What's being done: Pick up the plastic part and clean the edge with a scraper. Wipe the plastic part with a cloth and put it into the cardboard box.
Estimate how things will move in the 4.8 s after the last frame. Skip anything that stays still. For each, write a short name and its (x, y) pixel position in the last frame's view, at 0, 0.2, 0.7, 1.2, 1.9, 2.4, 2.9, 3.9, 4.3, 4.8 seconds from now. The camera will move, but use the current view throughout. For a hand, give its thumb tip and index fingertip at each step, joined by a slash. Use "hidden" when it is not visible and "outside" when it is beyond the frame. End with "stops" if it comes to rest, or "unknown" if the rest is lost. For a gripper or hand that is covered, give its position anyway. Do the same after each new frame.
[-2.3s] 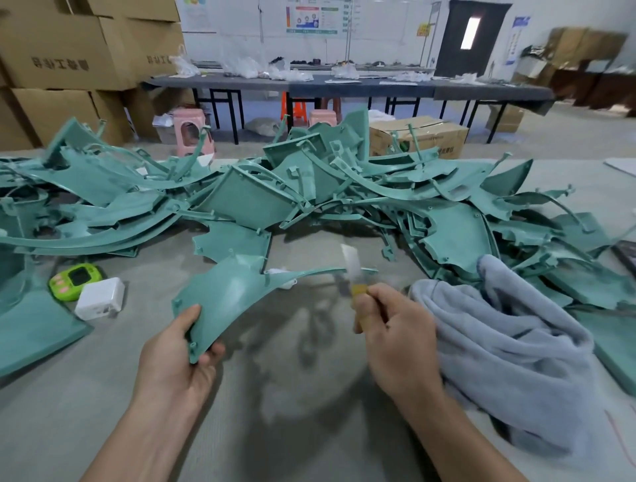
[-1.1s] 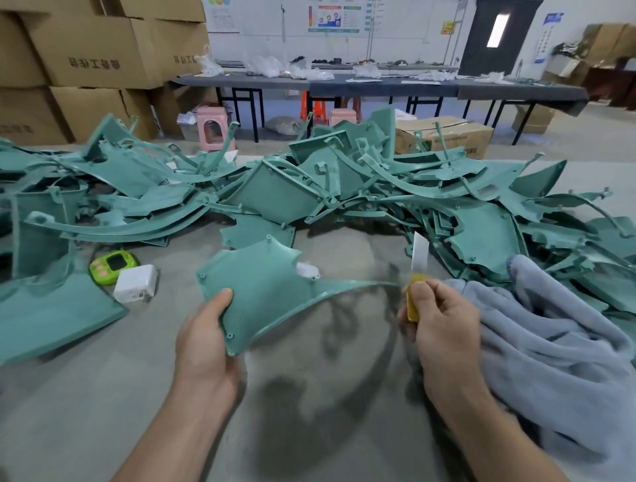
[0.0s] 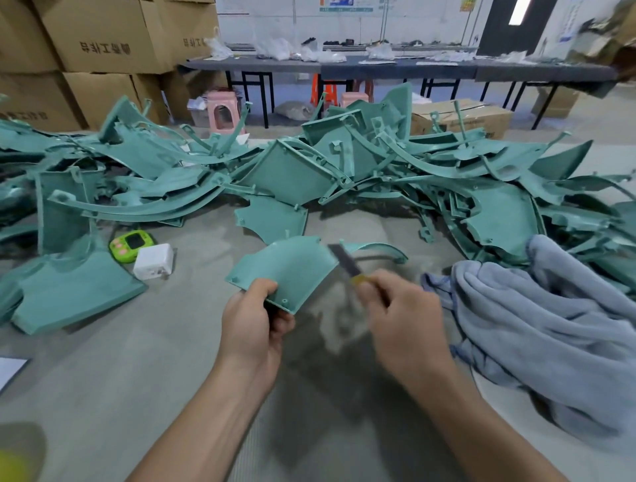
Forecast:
green plastic part with curved arm: (286, 270) (295, 269) (275, 253) (277, 265) (274, 270) (279, 250) (287, 280) (265, 284) (264, 284) (263, 252)
yellow-handled scraper: (356, 276) (377, 274) (393, 291) (416, 298) stops
grey-blue cloth: (542, 333) (542, 333) (542, 333) (560, 311) (420, 305) (418, 308) (438, 319) (454, 310) (443, 318) (443, 287)
left hand: (275, 288)/(282, 286) (278, 287)/(287, 280) (260, 276)/(262, 266) (252, 280)/(263, 255) (262, 256)/(300, 240) (259, 262)/(297, 264) (275, 274)/(294, 275) (227, 262)/(252, 257) (226, 266)/(250, 258) (232, 245)/(251, 236)
right hand: (359, 281)/(362, 301) (378, 278)/(379, 300) (401, 291)/(405, 316) (464, 340)/(474, 310) (292, 247)/(289, 248) (297, 323)/(277, 277) (334, 267)/(327, 268) (383, 279)/(369, 282) (401, 276)/(400, 278) (475, 227)/(460, 232)

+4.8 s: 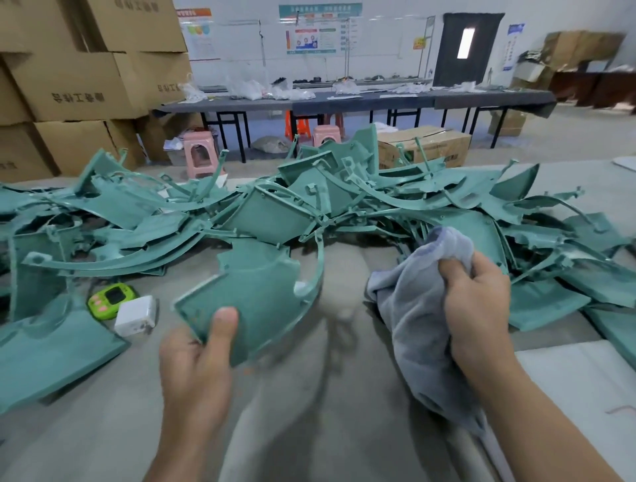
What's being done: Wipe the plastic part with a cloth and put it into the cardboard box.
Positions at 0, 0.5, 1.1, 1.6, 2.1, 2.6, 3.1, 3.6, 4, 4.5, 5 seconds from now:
green plastic part with curved arm: (248, 303) (343, 363) (291, 320) (291, 401) (311, 346) (269, 339) (294, 316) (319, 330) (337, 345) (335, 353) (324, 343)
grey-blue cloth: (422, 318) (429, 319) (410, 335) (406, 343) (445, 333) (423, 300) (454, 332) stops
left hand: (218, 300)/(235, 289) (301, 369)/(342, 327) (266, 317)/(320, 322) (262, 320)/(302, 323) (280, 317)/(286, 354) (225, 309)/(250, 318) (270, 327)/(290, 328) (314, 328)/(258, 278) (351, 375)/(301, 307) (309, 341)/(316, 338) (307, 341)/(311, 333)
right hand: (445, 256)/(432, 263) (450, 257)/(457, 277) (314, 379)/(286, 375) (298, 365)/(271, 328) (371, 301)/(368, 260) (447, 280)/(443, 286) (316, 324)/(314, 284) (353, 325)/(330, 296) (343, 311)/(330, 320) (351, 370)/(331, 352) (343, 345)/(330, 327)

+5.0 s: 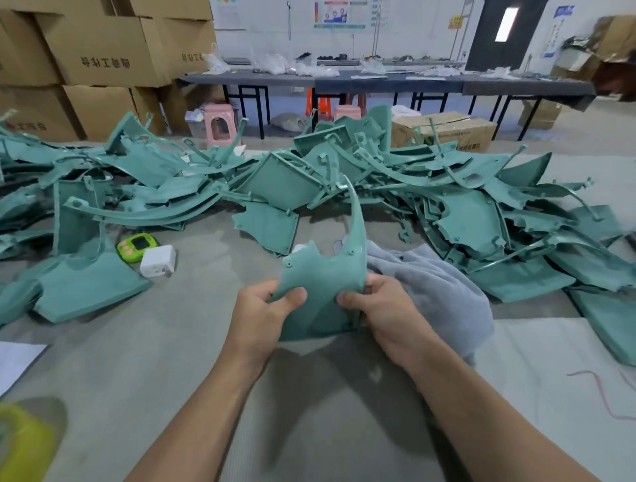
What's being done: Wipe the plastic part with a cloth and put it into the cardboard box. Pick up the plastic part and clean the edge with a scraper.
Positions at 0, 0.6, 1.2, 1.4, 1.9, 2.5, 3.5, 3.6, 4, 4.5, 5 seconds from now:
green plastic part with curved arm: (320, 290) (353, 327) outside hidden hidden hidden hidden hidden hidden hidden hidden
left hand: (306, 289)/(310, 284) (309, 286)/(301, 260) outside outside unknown
right hand: (338, 298)/(328, 281) (366, 323)/(354, 310) outside unknown

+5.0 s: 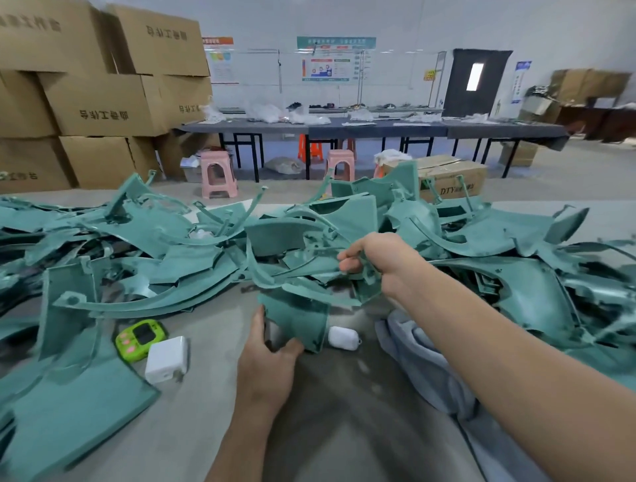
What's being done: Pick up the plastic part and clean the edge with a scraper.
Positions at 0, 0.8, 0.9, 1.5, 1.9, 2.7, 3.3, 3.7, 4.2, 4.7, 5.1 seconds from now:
yellow-handled scraper: hidden hidden hidden hidden hidden hidden (478, 394) (452, 382) (468, 376) (473, 379) (476, 381)
grey-blue cloth: (437, 373) (437, 373) (437, 373) (437, 373) (437, 373) (468, 380) (564, 370) (620, 407) stops
green plastic part with looped arm: hidden hidden hidden (283, 254) (331, 254) (293, 240) (397, 365) (397, 367) (400, 385) (402, 380) (404, 383)
left hand: (302, 336)/(268, 297) (307, 342)/(278, 298) (309, 335)/(255, 289) (342, 341)/(296, 279) (344, 342)/(299, 282) (328, 314)/(342, 332) (379, 435)/(363, 372) (392, 410)/(378, 364) (378, 418)/(386, 378) (437, 424)/(413, 353) (433, 422)/(414, 353)
right hand: (348, 258)/(341, 261) (330, 272)/(335, 282) (349, 264)/(352, 263) (336, 253)/(357, 260) (385, 280)/(404, 305) (432, 394)/(437, 327) (603, 355)/(579, 341) (498, 437)/(486, 434) (513, 399)/(497, 398) (501, 390)/(497, 396) (503, 390)/(501, 376)

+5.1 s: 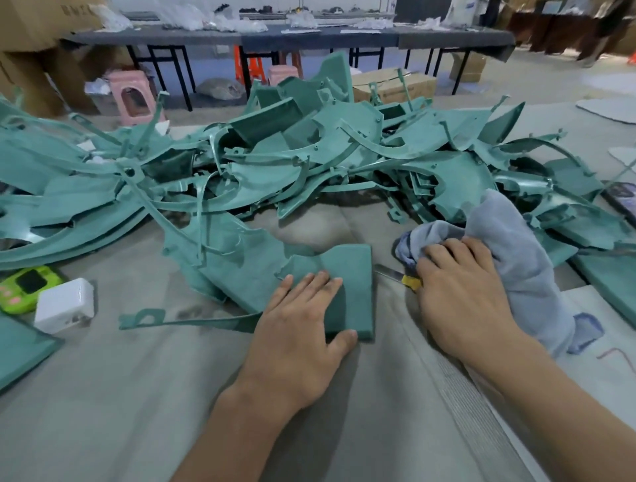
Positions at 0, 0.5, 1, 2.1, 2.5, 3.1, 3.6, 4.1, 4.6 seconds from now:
yellow-handled scraper: (407, 281) (411, 281) (423, 237) (322, 266) (330, 258) (362, 241) (345, 247) (375, 240) (380, 228)
green plastic part with looped arm: (333, 291) (339, 289) (314, 264) (306, 260) (306, 256) (310, 259) (311, 262) (349, 298) (337, 247)
left hand: (360, 322)/(342, 261) (356, 333)/(335, 255) (295, 292)/(296, 302) (298, 270)/(296, 306) (295, 270)/(286, 305) (297, 277)/(282, 307) (299, 278)/(304, 312) (307, 306)/(332, 284) (281, 275)/(253, 219)
right hand: (430, 285)/(429, 273) (430, 291)/(433, 286) (439, 249)/(433, 248) (328, 279)/(335, 293) (338, 269)/(342, 285) (366, 247)/(368, 265) (349, 263)/(353, 277) (369, 252)/(367, 260) (378, 245)/(382, 252)

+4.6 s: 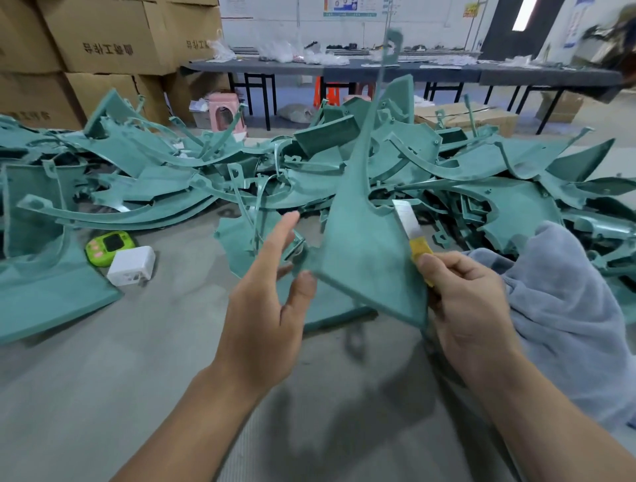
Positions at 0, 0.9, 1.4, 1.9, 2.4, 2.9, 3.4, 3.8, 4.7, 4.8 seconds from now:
yellow-handled scraper: (418, 244) (345, 289) (375, 266) (348, 286) (415, 245) (379, 268) (404, 255) (420, 249) (380, 277) (372, 281)
green plastic part with looped arm: (370, 253) (327, 251) (322, 255) (329, 250) (287, 253) (326, 271) (331, 268) (279, 263) (311, 278) (307, 277)
left hand: (309, 265)/(293, 209) (319, 279)/(324, 254) (319, 271)/(321, 247) (319, 276)/(324, 250) (295, 265)/(295, 245) (311, 284)/(329, 261) (322, 284)/(334, 264) (261, 288)/(271, 256) (271, 294)/(288, 277) (274, 287)/(292, 246)
right hand: (413, 259)/(414, 265) (358, 296)/(369, 314) (380, 275)/(388, 301) (360, 293)/(373, 317) (419, 256)/(418, 289) (383, 276)/(394, 306) (408, 265)/(417, 295) (420, 261)/(411, 285) (388, 280)/(388, 304) (384, 284)/(386, 306)

